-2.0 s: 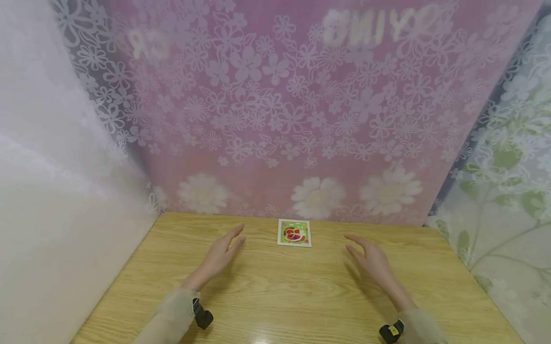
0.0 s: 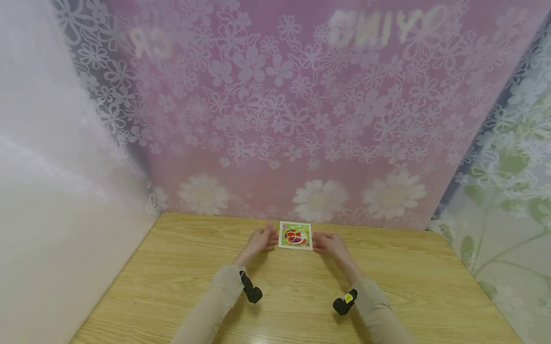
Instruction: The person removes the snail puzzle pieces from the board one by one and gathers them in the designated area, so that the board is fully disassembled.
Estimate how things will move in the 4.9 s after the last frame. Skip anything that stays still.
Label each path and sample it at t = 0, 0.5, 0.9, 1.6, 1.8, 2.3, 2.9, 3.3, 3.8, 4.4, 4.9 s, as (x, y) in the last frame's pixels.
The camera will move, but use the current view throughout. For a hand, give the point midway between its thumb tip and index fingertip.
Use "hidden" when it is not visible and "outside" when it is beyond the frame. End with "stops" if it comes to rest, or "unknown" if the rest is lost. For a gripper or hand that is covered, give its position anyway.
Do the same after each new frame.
square snail puzzle board: (295, 236) (296, 236) (297, 237) (300, 241) (300, 242) (301, 245) (302, 248) (302, 249) (302, 251) (302, 256) (302, 261)
green puzzle piece with pink spot: (286, 227) (286, 227) (287, 228) (289, 232) (290, 233) (291, 236) (291, 238) (291, 240) (291, 241) (291, 246) (291, 250)
green puzzle piece with white and red marks: (295, 228) (296, 228) (297, 229) (300, 233) (300, 234) (301, 237) (301, 239) (301, 241) (302, 242) (302, 248) (302, 251)
left hand: (280, 226) (281, 228) (282, 229) (284, 233) (285, 233) (286, 235) (286, 239) (287, 241) (286, 243) (286, 247) (287, 252)
right hand: (320, 234) (320, 235) (321, 236) (323, 240) (324, 242) (325, 244) (326, 247) (327, 248) (327, 251) (328, 256) (328, 259)

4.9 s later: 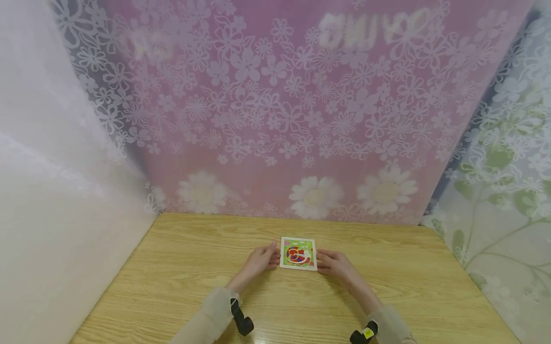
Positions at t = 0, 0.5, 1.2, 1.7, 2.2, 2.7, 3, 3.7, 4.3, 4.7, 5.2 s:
square snail puzzle board: (298, 254) (297, 255) (299, 259) (299, 262) (299, 267) (300, 271) stops
green puzzle piece with pink spot: (288, 244) (287, 244) (288, 248) (288, 252) (288, 256) (288, 259) stops
green puzzle piece with white and red marks: (298, 245) (297, 246) (299, 248) (299, 253) (298, 257) (299, 260) stops
left hand: (283, 246) (283, 248) (285, 252) (284, 257) (285, 262) (284, 266) (284, 267) (282, 269) (276, 251) (278, 245) (281, 244)
right hand: (324, 252) (323, 255) (325, 258) (325, 263) (326, 267) (326, 272) (326, 275) (329, 276) (331, 263) (318, 268) (307, 282)

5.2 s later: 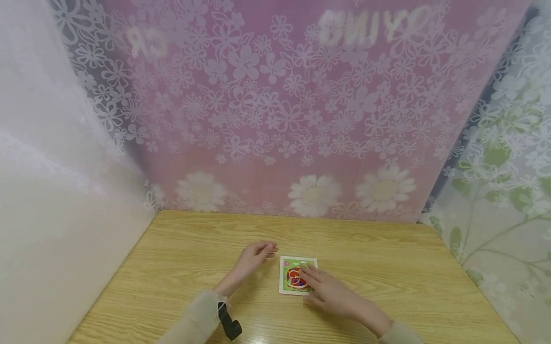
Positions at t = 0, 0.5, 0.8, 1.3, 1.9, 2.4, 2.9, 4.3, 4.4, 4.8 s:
left hand: (280, 244) (284, 247) (287, 248) (291, 251) (292, 253) (294, 254) (294, 252) (294, 254) (294, 256) (296, 259)

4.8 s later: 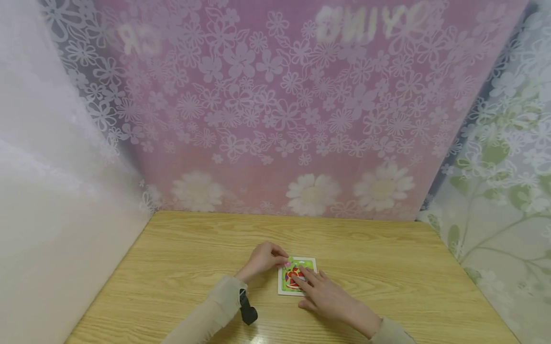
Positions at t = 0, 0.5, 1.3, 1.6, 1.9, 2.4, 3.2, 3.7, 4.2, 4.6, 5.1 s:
green puzzle piece with pink spot: (288, 262) (282, 259) (265, 256) (257, 256) (245, 252) (226, 249) (208, 247) stops
left hand: (294, 258) (287, 252) (270, 250) (262, 248) (251, 246) (231, 241) (214, 241) (213, 243) (212, 240) (218, 231) (246, 231)

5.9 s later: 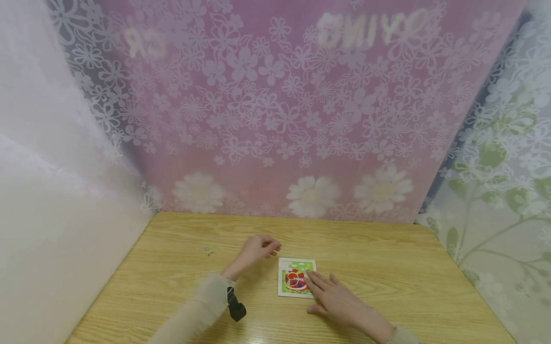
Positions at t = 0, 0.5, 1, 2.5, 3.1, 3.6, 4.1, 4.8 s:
green puzzle piece with white and red marks: (297, 266) (297, 266) (297, 266) (297, 266) (297, 265) (298, 265) (297, 260) (285, 252)
left hand: (285, 245) (294, 256) (296, 258) (297, 258) (299, 258) (300, 261) (299, 256) (287, 248)

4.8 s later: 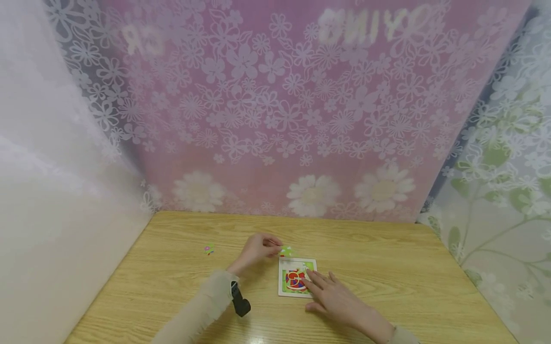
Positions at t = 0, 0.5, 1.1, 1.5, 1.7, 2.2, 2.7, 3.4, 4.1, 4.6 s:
green puzzle piece with white and red marks: (286, 251) (271, 246) (244, 239) (234, 238) (233, 246) stops
left hand: (287, 247) (272, 241) (246, 235) (237, 235) (236, 241) (237, 246) (235, 239) (253, 232) (281, 239) (299, 250)

